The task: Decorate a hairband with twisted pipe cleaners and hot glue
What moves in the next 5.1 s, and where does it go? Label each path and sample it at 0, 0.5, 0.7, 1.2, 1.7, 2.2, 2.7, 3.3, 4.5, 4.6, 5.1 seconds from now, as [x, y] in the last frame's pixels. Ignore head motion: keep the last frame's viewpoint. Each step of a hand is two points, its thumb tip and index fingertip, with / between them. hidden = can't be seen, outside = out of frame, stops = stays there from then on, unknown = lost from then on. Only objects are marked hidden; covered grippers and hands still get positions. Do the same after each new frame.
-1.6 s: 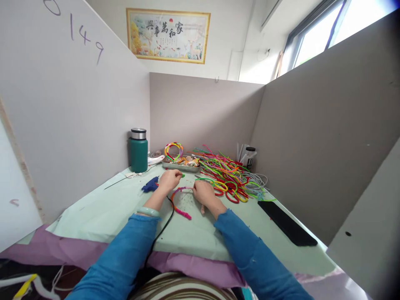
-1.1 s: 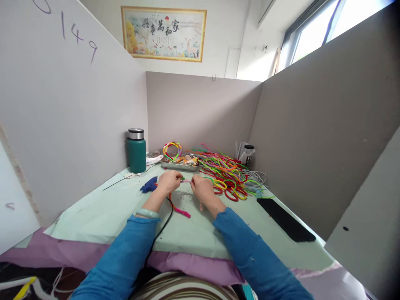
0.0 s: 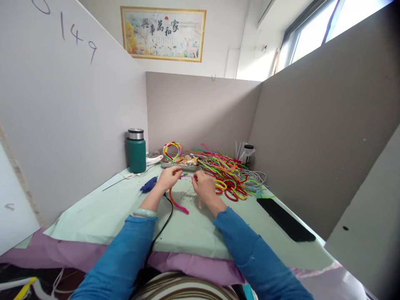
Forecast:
hairband wrapped in pink and red pipe cleaners: [186, 177] [188, 175] [188, 175] [188, 173] [189, 168] [189, 170] [190, 170] [188, 167] [189, 164] [189, 165] [188, 168]
right hand: [194, 178]/[195, 179] [194, 177]/[195, 178] [194, 177]/[195, 178] [196, 175]/[196, 176] [194, 174]/[196, 166] [194, 173]/[190, 168] [194, 171]/[191, 171] [196, 173]/[195, 175] [196, 174]/[194, 179] [196, 175]/[194, 179] [201, 170]/[198, 177]

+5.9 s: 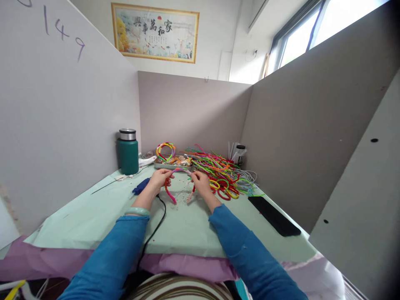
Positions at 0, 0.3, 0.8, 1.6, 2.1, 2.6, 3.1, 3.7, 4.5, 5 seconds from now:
hairband wrapped in pink and red pipe cleaners: [181, 170] [183, 172] [183, 178] [180, 179] [179, 184] [182, 189] stops
orange pipe cleaner: hidden hidden hidden [232, 169] [228, 154] [234, 162] [196, 173] [194, 175] [187, 178] [187, 179]
left hand: [176, 171]/[173, 174] [176, 173]/[173, 176] [173, 179]/[173, 182] [172, 180]/[173, 182] [170, 185]/[171, 185] [175, 180]/[177, 181] [186, 184]/[187, 186] [187, 185]/[186, 187] [187, 181]/[186, 183] [185, 181]/[183, 185]
right hand: [193, 175]/[191, 178] [193, 178]/[191, 181] [210, 173]/[210, 175] [234, 169]/[233, 169] [233, 165]/[231, 163] [222, 164]/[222, 165] [190, 176]/[193, 177] [193, 173]/[195, 176] [187, 176]/[188, 180] [189, 174]/[189, 179]

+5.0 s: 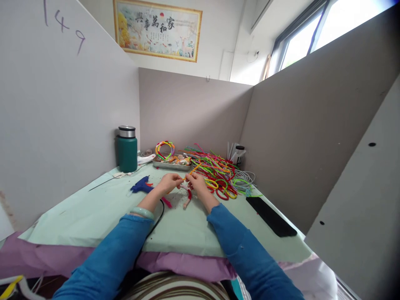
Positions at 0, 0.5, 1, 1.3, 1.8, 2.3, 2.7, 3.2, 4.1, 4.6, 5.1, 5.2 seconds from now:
orange pipe cleaner: [186, 178] [178, 170] [181, 173] [181, 173] [181, 171] [181, 172] [180, 172] [175, 165] [182, 168] [184, 170] [176, 178] [176, 178]
red-handled pliers: hidden hidden hidden hidden hidden [230, 175] [223, 178] [208, 177] [191, 186] stops
left hand: [184, 180]/[182, 184] [179, 176]/[178, 178] [181, 177]/[179, 179] [182, 177]/[179, 180] [182, 176]/[178, 180] [182, 176]/[179, 179] [181, 176]/[179, 179] [175, 170]/[173, 172] [181, 174]/[178, 176] [182, 177]/[180, 180] stops
right hand: [188, 173]/[188, 178] [207, 186]/[205, 181] [212, 182]/[212, 181] [222, 191]/[220, 187] [220, 188]/[220, 187] [232, 181]/[228, 177] [218, 176]/[219, 173] [209, 181]/[210, 176] [184, 187]/[185, 180] [183, 185]/[184, 183] [183, 183]/[185, 187] [183, 183]/[185, 187]

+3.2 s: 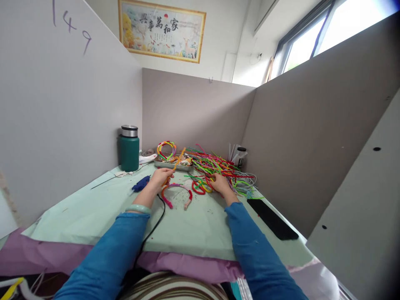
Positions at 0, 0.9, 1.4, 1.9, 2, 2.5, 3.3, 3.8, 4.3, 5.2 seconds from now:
orange pipe cleaner: [176, 165] [183, 168] [185, 171] [177, 178] [177, 178] [178, 182] [181, 176] [186, 176] [188, 176] [186, 172]
red-handled pliers: [209, 178] [192, 187] [190, 187] [190, 186] [190, 186] [202, 183] hidden hidden hidden hidden
left hand: [177, 171]/[174, 172] [182, 175]/[179, 176] [183, 178]/[181, 180] stops
right hand: [210, 182]/[210, 177] [185, 188]/[186, 181] [184, 186]/[185, 184] [184, 184]/[186, 188] [183, 184]/[186, 187] [198, 179]/[202, 181] [185, 177]/[183, 177] [188, 176]/[188, 178] [190, 173]/[192, 179] [188, 174]/[188, 178]

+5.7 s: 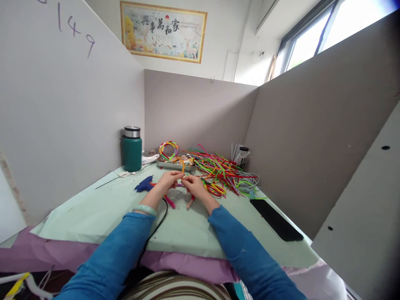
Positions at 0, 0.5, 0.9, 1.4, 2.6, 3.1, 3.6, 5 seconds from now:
orange pipe cleaner: [183, 170] [184, 176] [185, 178] stops

